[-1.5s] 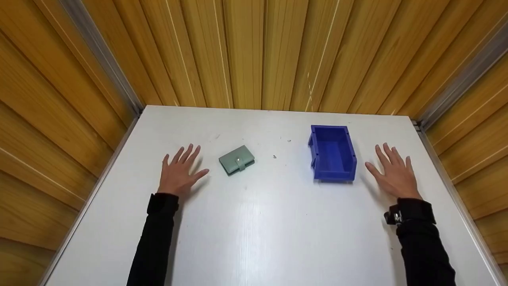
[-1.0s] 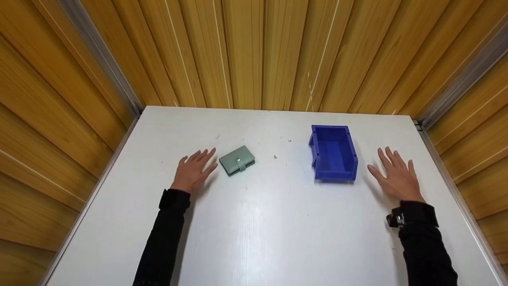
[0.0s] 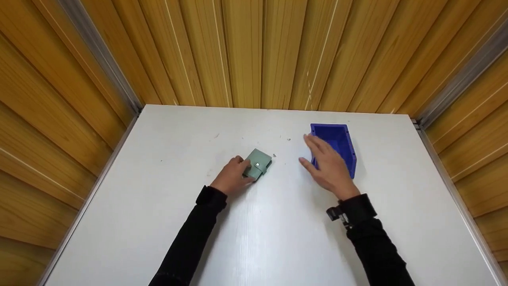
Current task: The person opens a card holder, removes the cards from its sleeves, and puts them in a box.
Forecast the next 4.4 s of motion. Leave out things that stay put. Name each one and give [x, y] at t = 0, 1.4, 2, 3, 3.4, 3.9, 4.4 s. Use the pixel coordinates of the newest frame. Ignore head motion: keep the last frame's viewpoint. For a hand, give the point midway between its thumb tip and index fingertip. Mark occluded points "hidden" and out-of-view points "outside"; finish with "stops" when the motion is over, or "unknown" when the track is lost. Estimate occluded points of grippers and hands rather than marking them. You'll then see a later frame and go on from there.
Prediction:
green card holder: [256, 164] [272, 171] [276, 169] [275, 171] [272, 173] stops
left hand: [257, 176] [272, 162] [279, 161] [275, 162] [269, 164] [285, 171] [282, 170]
right hand: [307, 151] [281, 172] [286, 173] [298, 175] stops

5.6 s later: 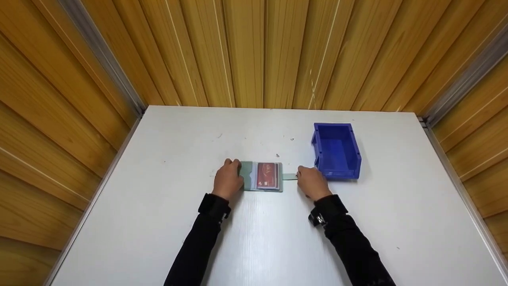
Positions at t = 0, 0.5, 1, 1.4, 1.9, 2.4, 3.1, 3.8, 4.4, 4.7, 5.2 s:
red VIP card: [267, 175] [267, 175] [267, 175] [267, 175] [267, 176] [264, 175] [251, 173] [250, 167] [256, 162] [259, 164] [270, 167]
left hand: [244, 174] [250, 176] [259, 177] [262, 178] [261, 178] [260, 176] [249, 174] [247, 167] [253, 164] [256, 165] [266, 169]
right hand: [304, 178] [303, 173] [277, 177] [277, 178] [277, 178] [277, 179] [276, 178] [276, 179] [277, 171] [277, 162] [275, 166]

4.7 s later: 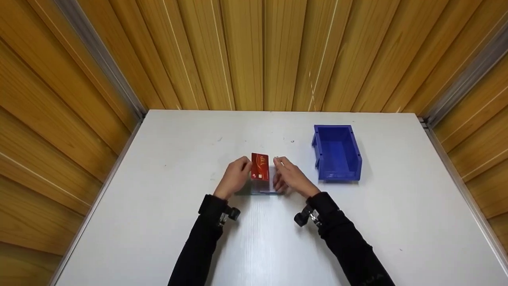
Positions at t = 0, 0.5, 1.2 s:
red VIP card: [260, 167] [270, 169] [272, 169]
left hand: [256, 168] [267, 172] [266, 173]

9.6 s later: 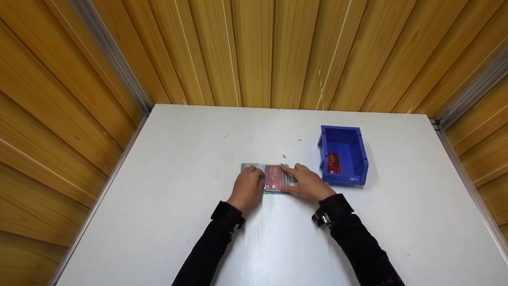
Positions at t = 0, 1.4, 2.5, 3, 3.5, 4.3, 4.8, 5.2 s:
red VIP card: [273, 178] [275, 177] [273, 177] [273, 177] [264, 176] [257, 170] [259, 162] [259, 163]
left hand: [267, 181] [268, 178] [270, 178] [268, 177] [260, 176] [254, 170] [256, 164] [257, 164]
right hand: [283, 180] [284, 180] [283, 178] [281, 179] [281, 179] [281, 179] [281, 179] [283, 159]

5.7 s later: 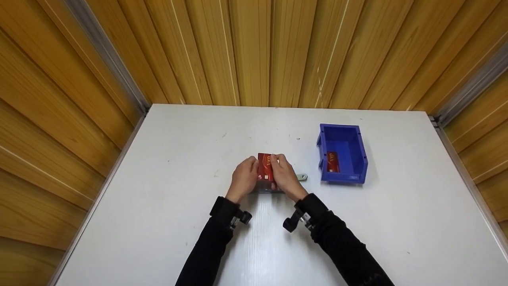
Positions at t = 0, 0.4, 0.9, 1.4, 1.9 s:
red VIP card: [266, 167] [267, 167] [273, 164] [310, 145] [344, 140]
left hand: [263, 167] [264, 169] [266, 169] [259, 178] [259, 180]
right hand: [275, 160] [275, 164] [281, 161] [319, 143] [357, 138]

